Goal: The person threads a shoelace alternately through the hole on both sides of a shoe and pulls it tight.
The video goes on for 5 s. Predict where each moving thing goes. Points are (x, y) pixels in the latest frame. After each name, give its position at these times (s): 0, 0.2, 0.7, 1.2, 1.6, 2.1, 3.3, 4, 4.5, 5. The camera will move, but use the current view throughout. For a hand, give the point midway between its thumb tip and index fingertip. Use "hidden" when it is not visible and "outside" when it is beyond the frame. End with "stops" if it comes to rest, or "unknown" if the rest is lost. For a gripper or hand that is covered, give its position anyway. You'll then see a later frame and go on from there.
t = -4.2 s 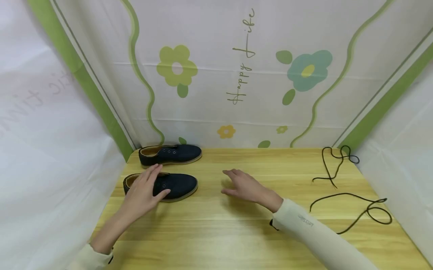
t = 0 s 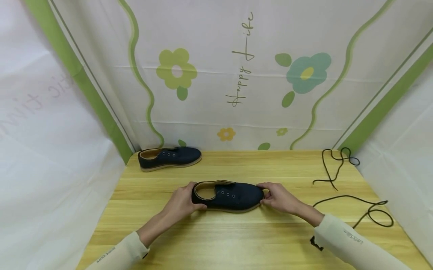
black shoelace: (372, 206) (372, 206) (372, 206) (372, 206) (372, 206) (370, 206) (331, 196) (322, 197) (310, 206) (307, 210)
left hand: (201, 198) (201, 197) (205, 193) (218, 193) (224, 194) (228, 194) (230, 197) stops
right hand: (259, 195) (260, 195) (274, 204) (301, 229) (315, 240) (315, 240) (251, 207) (240, 207) (237, 206) (235, 203)

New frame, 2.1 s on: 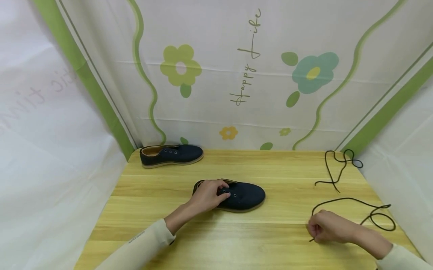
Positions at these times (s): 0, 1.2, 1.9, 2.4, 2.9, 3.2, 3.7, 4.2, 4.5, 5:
black shoelace: (374, 209) (335, 199) (326, 200) (313, 208) (310, 212) (308, 213) (308, 213) (307, 212) (306, 212) (282, 213)
right hand: (317, 242) (253, 207) (242, 207) (238, 206) (236, 203) (236, 200) (235, 200) (234, 197) (238, 189) (254, 174)

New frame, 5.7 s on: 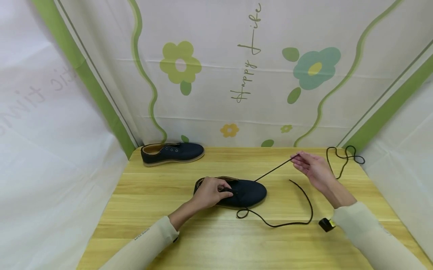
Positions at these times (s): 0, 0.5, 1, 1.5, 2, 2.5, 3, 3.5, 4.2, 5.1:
black shoelace: (249, 211) (243, 210) (248, 209) (253, 209) (254, 210) stops
left hand: (233, 196) (233, 196) (233, 195) (233, 194) (230, 181) (231, 178) stops
right hand: (299, 154) (325, 154) unknown

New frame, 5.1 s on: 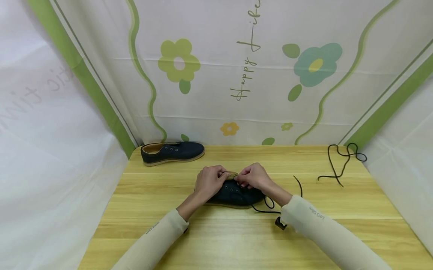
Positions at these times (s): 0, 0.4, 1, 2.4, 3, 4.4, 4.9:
right hand: (236, 180) (235, 177) (234, 179) (277, 160) (305, 160) (341, 162) (345, 152)

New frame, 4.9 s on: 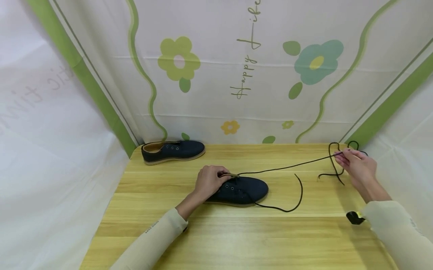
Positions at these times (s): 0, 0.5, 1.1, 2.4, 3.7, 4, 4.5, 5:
black shoelace: (258, 205) (259, 204) (260, 204) (261, 205) (300, 194) (301, 192) (301, 191) (261, 206)
left hand: (232, 177) (231, 177) (229, 182) (228, 188) (228, 189) (228, 191) stops
right hand: (346, 151) (326, 138) (303, 141) (241, 185) (234, 194) stops

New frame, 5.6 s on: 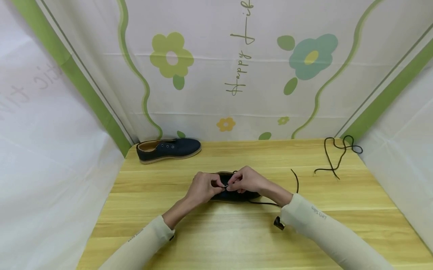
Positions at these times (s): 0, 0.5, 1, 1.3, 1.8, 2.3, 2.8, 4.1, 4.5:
right hand: (228, 190) (229, 183) (237, 175) (239, 173) (243, 182) (251, 198) (257, 197) (256, 180) (251, 191)

